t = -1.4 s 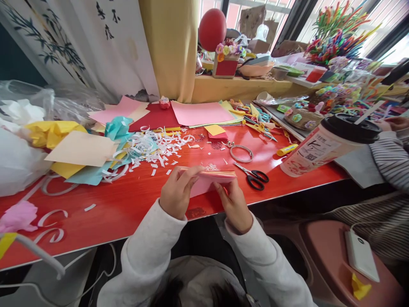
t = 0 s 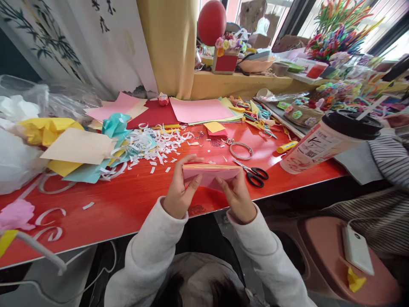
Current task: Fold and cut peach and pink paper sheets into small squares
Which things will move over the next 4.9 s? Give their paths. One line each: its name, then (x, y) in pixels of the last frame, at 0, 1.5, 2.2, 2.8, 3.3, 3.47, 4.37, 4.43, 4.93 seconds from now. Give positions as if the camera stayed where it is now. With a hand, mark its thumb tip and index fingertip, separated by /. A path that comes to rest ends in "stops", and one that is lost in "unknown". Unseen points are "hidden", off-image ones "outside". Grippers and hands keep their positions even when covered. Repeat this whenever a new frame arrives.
stack of small paper squares, pink on top: (212, 174) (210, 172) (213, 171) (211, 165) (212, 177) (217, 169) (246, 129) (245, 128) (241, 131)
left hand: (201, 176)/(195, 156) (184, 167)/(186, 163) (201, 175)/(193, 155) (196, 173)/(193, 167) (187, 175)/(204, 164) (197, 175)/(193, 155) (201, 117)/(199, 113) (200, 118)/(199, 114) (196, 119)/(195, 116)
right hand: (218, 178)/(222, 168) (219, 175)/(219, 161) (216, 177)/(224, 162) (216, 175)/(217, 160) (225, 173)/(226, 160) (228, 170)/(228, 162) (250, 121)/(251, 119) (249, 124)/(250, 122) (246, 129)/(249, 125)

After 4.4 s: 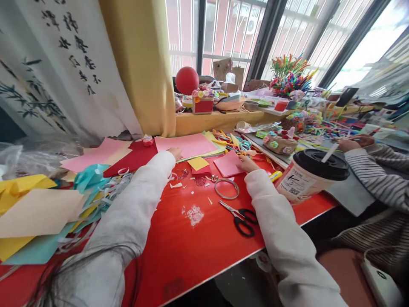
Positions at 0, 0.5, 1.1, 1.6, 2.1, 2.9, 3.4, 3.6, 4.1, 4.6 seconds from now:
large pink paper sheet: (185, 146) (187, 147) (187, 147) (186, 147) (187, 162) (175, 294) (172, 259) (170, 251) (170, 238) (171, 234)
left hand: (184, 158)/(183, 153) (182, 157)/(181, 154) (183, 158)/(182, 154) (184, 157)/(182, 153) (231, 170)/(229, 154) outside (134, 248)/(132, 231) (126, 268)/(119, 241) (158, 284)/(165, 262) (158, 275)/(163, 253)
right hand: (231, 160)/(233, 157) (231, 164)/(233, 159) (231, 164)/(233, 159) (231, 165)/(233, 156) (222, 146)/(210, 153) (209, 246)/(213, 211) outside outside/(175, 267) (179, 285)/(180, 249) (186, 265)/(180, 245)

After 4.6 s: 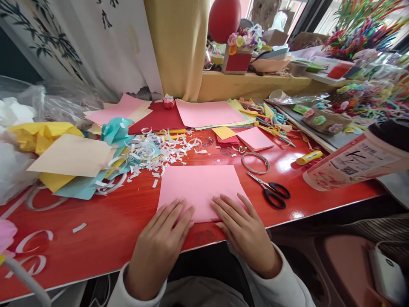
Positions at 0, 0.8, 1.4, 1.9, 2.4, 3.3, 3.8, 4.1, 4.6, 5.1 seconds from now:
large pink paper sheet: (202, 192) (202, 192) (202, 192) (202, 192) (202, 193) (202, 193) (208, 196) (207, 199) (204, 206) (203, 211)
left hand: (190, 224)/(194, 207) (189, 223)/(195, 207) (190, 222)/(195, 207) (189, 223)/(195, 207) (190, 224)/(195, 208) (204, 244)/(207, 224) (177, 258)/(177, 230) (170, 265)/(176, 239) (149, 273)/(169, 250) (167, 264)/(166, 241)
right hand: (217, 220)/(210, 203) (216, 221)/(209, 201) (217, 233)/(209, 213) (216, 234)/(210, 211) (214, 240)/(208, 215) (220, 240)/(212, 217) (232, 245)/(222, 221) (246, 240)/(232, 222) (258, 239)/(248, 225) (252, 232)/(253, 207)

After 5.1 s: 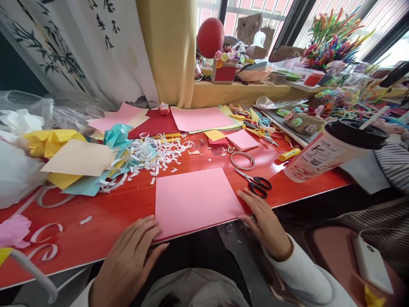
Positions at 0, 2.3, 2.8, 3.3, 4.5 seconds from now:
large pink paper sheet: (195, 201) (177, 201) (187, 199) (181, 186) (179, 185)
left hand: (165, 245)/(163, 227) (144, 230)/(138, 205) (171, 239)/(186, 229) (178, 196)/(180, 201) (178, 184)/(175, 188)
right hand: (238, 218)/(237, 196) (227, 216)/(220, 234) (243, 274)/(219, 266) (205, 239)/(200, 222) (203, 229)/(196, 210)

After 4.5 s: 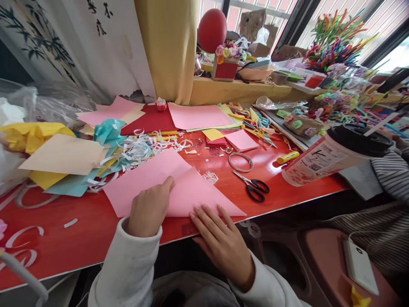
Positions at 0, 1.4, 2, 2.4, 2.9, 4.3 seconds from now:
large pink paper sheet: (174, 188) (170, 182) (167, 200) (161, 198) (160, 196) (160, 195)
left hand: (172, 186)/(169, 190) (176, 207)/(159, 177) (157, 232)/(156, 206) (184, 227)/(180, 202) (190, 221)/(194, 206) (189, 221)/(194, 205)
right hand: (197, 235)/(190, 215) (201, 220)/(202, 190) (206, 239)/(204, 215) (203, 237)/(200, 212) (211, 230)/(208, 213) (213, 230)/(208, 217)

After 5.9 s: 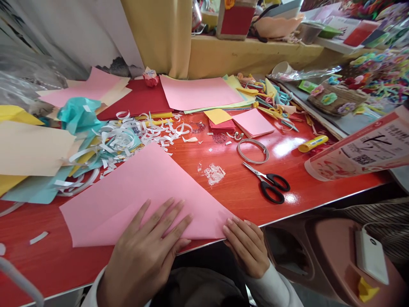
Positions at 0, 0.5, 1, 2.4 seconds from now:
left hand: (183, 234)/(196, 216) (183, 234)/(196, 215) (182, 232)/(191, 211) (180, 233)/(190, 209)
right hand: (228, 237)/(222, 230) (229, 239)/(223, 232) (229, 238)/(222, 230) (214, 251)/(204, 238)

